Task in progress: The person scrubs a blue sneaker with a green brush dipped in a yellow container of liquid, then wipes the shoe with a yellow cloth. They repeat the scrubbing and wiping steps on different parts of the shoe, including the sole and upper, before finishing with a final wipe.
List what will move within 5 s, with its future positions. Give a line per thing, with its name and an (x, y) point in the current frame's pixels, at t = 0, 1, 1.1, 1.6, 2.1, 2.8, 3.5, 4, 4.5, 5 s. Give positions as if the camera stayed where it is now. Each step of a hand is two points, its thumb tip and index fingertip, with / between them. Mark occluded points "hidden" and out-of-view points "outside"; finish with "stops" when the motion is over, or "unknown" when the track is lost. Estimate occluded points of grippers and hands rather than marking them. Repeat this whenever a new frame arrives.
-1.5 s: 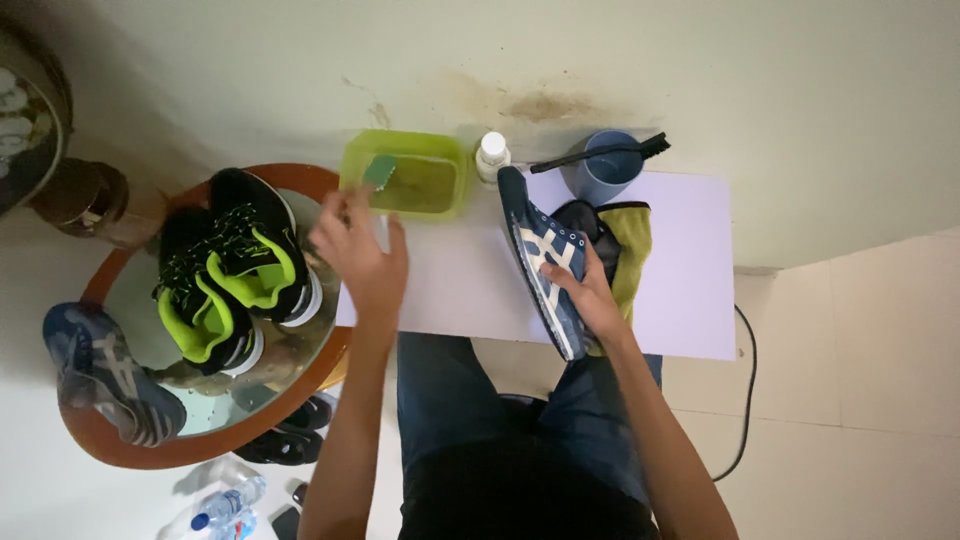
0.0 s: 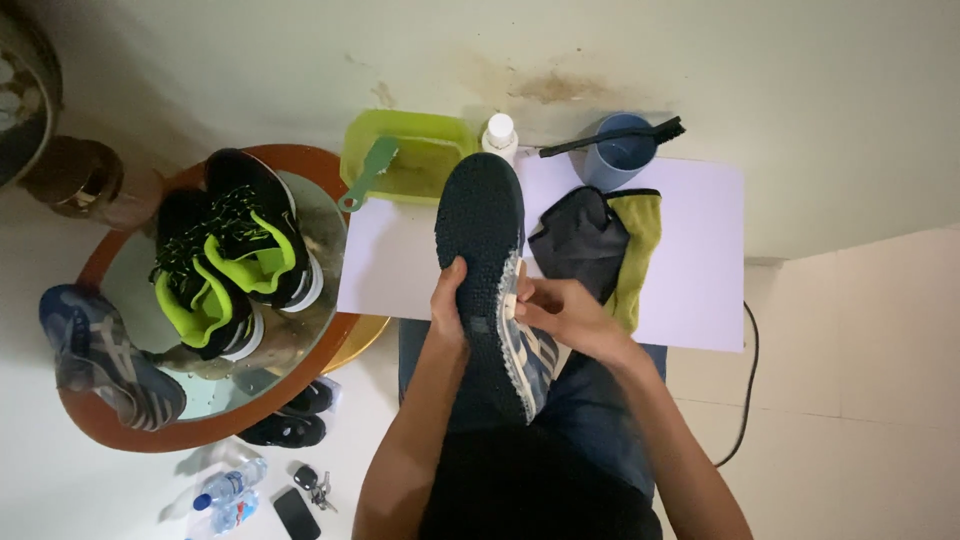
blue sneaker with cream stripes: (492, 282) (494, 249) (497, 249) (510, 250) (519, 238) (500, 221) (450, 236) (429, 244) stops
yellow and dark grey cloth: (600, 249) (593, 267) (594, 269) (607, 254) (584, 247) (561, 267) (544, 276) (555, 301) (540, 318) (538, 320)
left hand: (463, 260)/(486, 250) (491, 247)/(485, 213) (492, 245)/(488, 215) (507, 246)/(502, 216) (530, 234)/(513, 228) (516, 219)/(493, 210) (454, 215)/(425, 208) (409, 229)/(392, 252) (434, 242)/(399, 221) (429, 238)/(399, 217)
right hand: (508, 306)/(508, 309) (603, 266)/(643, 244) (610, 265)/(639, 246) (635, 241)/(616, 242) (539, 273)/(523, 252) (546, 309)/(527, 290) (528, 329)/(510, 311) (558, 323)/(556, 285) (526, 325)/(514, 354) (515, 317)/(509, 354)

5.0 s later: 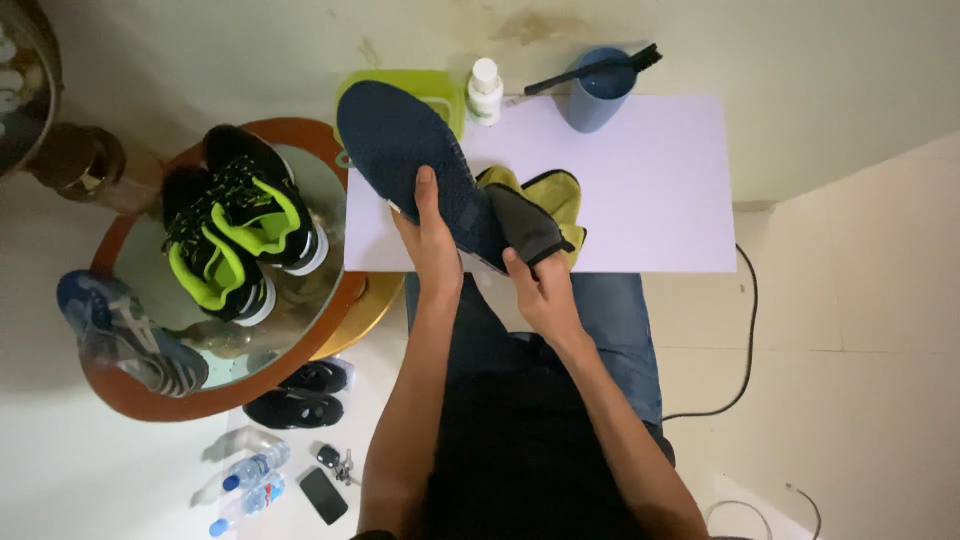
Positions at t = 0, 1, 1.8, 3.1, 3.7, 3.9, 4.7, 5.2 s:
blue sneaker with cream stripes: (423, 177) (447, 178) (489, 173) (476, 172) (436, 165) (432, 167) (433, 170) (440, 169)
yellow and dark grey cloth: (535, 214) (539, 214) (554, 216) (549, 207) (550, 218) (560, 216) (561, 210) (559, 200)
left hand: (425, 162)/(394, 159) (444, 158)/(412, 146) (495, 162)/(462, 132) (480, 174)/(454, 140) (428, 145)/(398, 139) (402, 150)/(392, 161) (399, 154)/(397, 157) (419, 153)/(411, 150)
right hand: (515, 247)/(513, 283) (534, 259)/(516, 251) (546, 243)/(540, 207) (541, 246)/(528, 220) (566, 251)/(547, 262) (584, 232)/(563, 222) (576, 243)/(557, 221) (555, 228)/(577, 266)

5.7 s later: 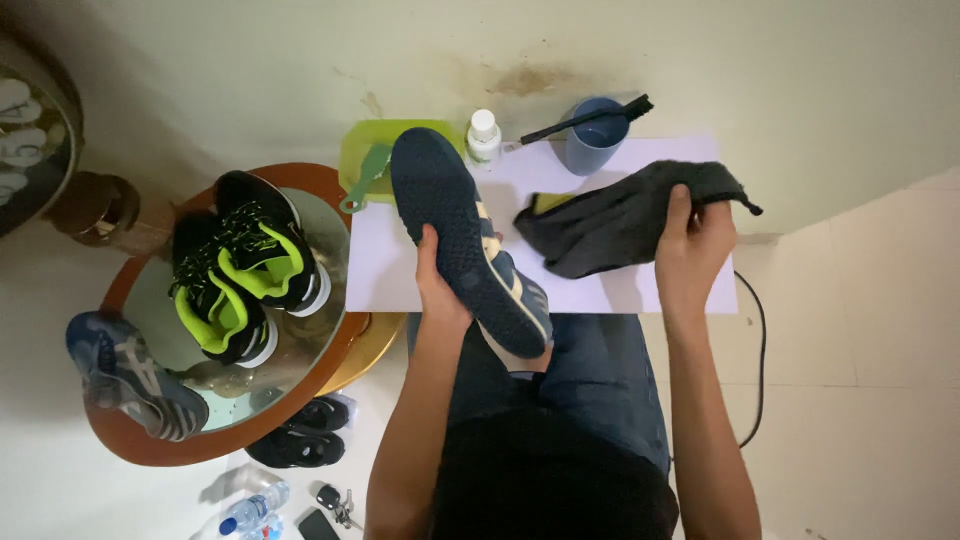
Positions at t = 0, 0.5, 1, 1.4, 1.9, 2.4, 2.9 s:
blue sneaker with cream stripes: (468, 247) (495, 261) (506, 262) (553, 250) (518, 234) (598, 218) (487, 199)
left hand: (429, 224)/(472, 222) (437, 217)/(504, 211) (475, 218)/(507, 218) (518, 238)/(513, 210) (529, 235)/(446, 191) (537, 262)/(574, 297) (481, 241)/(485, 223)
right hand: (689, 196)/(684, 180) (550, 270)/(537, 276) (535, 279)/(537, 243) (564, 245)/(578, 224) (592, 242)/(574, 232) (672, 246)/(633, 201) (518, 132)/(477, 132)

